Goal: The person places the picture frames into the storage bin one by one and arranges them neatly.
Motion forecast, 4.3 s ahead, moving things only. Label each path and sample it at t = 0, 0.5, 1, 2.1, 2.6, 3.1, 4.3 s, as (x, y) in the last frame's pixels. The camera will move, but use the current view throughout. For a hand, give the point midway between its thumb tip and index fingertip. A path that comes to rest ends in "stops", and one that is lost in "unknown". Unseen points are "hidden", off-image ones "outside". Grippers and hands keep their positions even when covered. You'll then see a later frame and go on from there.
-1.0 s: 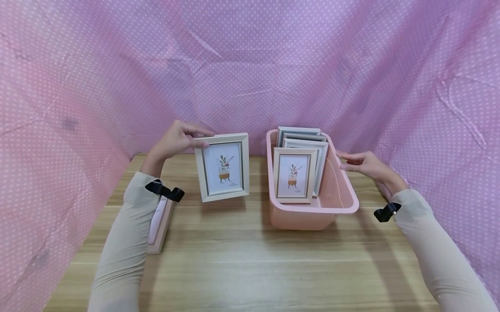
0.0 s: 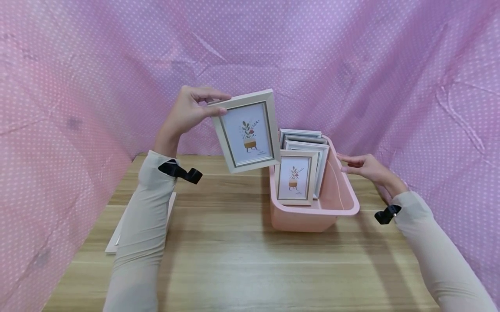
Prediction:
cream picture frame with plant print: (247, 132) (277, 128) (299, 135) (305, 158) (302, 166) (300, 172) (297, 179)
left hand: (226, 103) (259, 98) (287, 105) (300, 132) (296, 139) (294, 148) (290, 156)

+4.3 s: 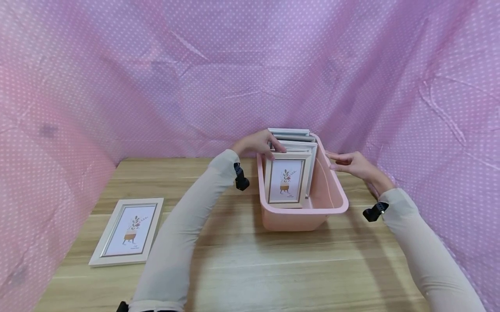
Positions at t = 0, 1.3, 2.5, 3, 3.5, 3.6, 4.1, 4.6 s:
left hand: (278, 156) (274, 160) (274, 154) (269, 151) (244, 153) (238, 155) (209, 166) (183, 175)

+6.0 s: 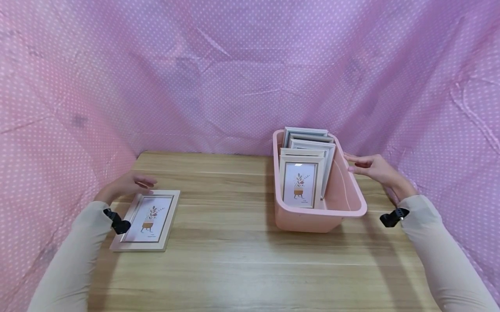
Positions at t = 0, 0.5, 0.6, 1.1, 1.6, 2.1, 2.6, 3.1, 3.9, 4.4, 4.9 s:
left hand: (150, 189) (145, 192) (145, 193) (142, 196) (141, 196) (142, 197) (143, 195) (144, 193) (149, 192) (151, 189) (154, 186)

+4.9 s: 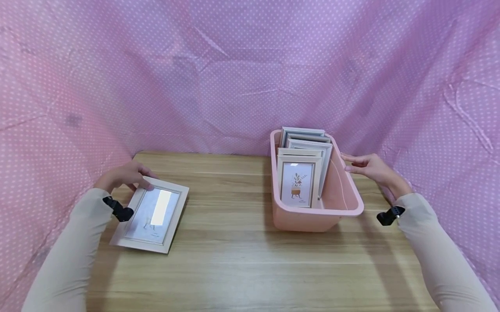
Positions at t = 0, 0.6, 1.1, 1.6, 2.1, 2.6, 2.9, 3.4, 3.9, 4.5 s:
cream picture frame with plant print: (152, 215) (155, 213) (156, 211) (157, 204) (160, 198) (166, 192) (171, 186) (177, 185) (184, 186) (193, 184)
left hand: (151, 186) (156, 183) (157, 180) (156, 173) (157, 167) (158, 163) (160, 159) (163, 158) (169, 158) (179, 157)

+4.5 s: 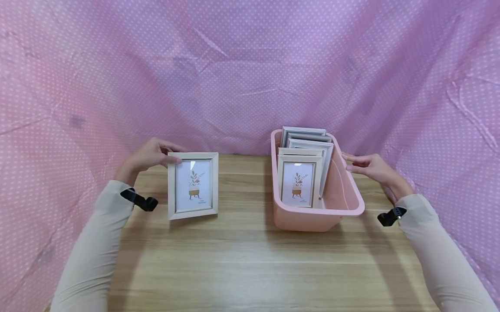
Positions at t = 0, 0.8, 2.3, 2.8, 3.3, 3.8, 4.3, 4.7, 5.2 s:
cream picture frame with plant print: (194, 185) (209, 169) (230, 143) (242, 137) (253, 130) (263, 125) (282, 127) (295, 137) (305, 138)
left hand: (179, 157) (193, 141) (214, 110) (226, 104) (236, 97) (245, 90) (266, 93) (282, 104) (293, 106)

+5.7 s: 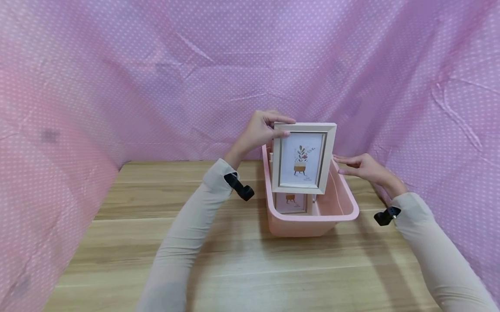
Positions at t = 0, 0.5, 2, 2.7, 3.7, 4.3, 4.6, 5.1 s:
cream picture frame with plant print: (302, 159) (301, 168) (296, 183) (297, 190) (295, 194) stops
left hand: (291, 127) (293, 137) (288, 158) (291, 167) (287, 171) stops

